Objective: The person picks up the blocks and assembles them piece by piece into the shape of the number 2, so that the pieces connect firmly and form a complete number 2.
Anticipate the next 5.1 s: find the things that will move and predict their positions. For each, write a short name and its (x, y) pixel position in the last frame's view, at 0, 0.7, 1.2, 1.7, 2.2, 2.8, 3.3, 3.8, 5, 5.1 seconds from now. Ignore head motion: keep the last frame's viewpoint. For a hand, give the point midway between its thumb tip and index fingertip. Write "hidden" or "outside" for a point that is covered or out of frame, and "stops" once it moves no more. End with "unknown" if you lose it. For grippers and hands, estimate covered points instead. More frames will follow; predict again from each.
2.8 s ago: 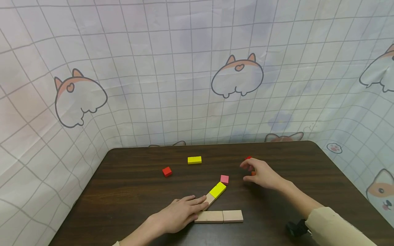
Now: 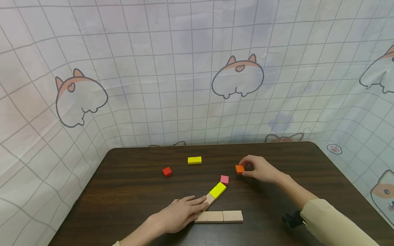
small orange square block: (240, 169) (227, 169) (223, 169) stops
right hand: (239, 168) (226, 168) (223, 168) (223, 169) (223, 170) (229, 167) (241, 162) (248, 159) stops

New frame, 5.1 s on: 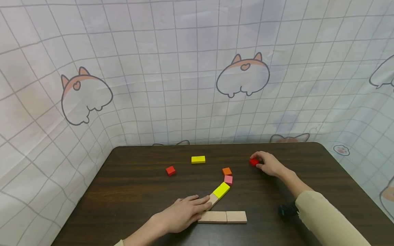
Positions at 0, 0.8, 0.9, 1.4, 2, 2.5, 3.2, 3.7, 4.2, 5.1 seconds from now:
small red square block: (254, 161) (248, 159) (245, 158) (235, 158) (225, 160) (222, 162) stops
right hand: (251, 160) (244, 157) (242, 157) (233, 157) (223, 159) (220, 161) (220, 161) (219, 162) (221, 161) (222, 170)

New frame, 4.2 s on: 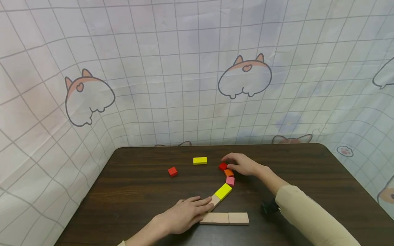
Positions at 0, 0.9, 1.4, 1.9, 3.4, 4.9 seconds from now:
left hand: (209, 208) (209, 209) (209, 204) (202, 182) (197, 159) (202, 159)
right hand: (223, 162) (224, 171) stops

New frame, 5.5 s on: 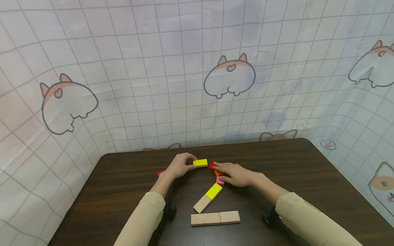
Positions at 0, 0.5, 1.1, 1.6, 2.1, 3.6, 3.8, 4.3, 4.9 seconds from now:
left hand: (196, 162) (197, 163) (197, 164) (197, 163) (190, 162) (164, 172) (164, 172) (165, 172) (169, 168)

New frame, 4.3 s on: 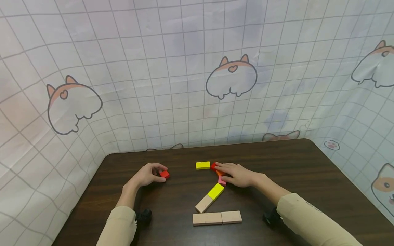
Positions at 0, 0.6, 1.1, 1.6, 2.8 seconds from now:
small red square block: (164, 174) (169, 170) (177, 168) (186, 167) hidden
left hand: (167, 172) (172, 168) (180, 167) (188, 166) unknown

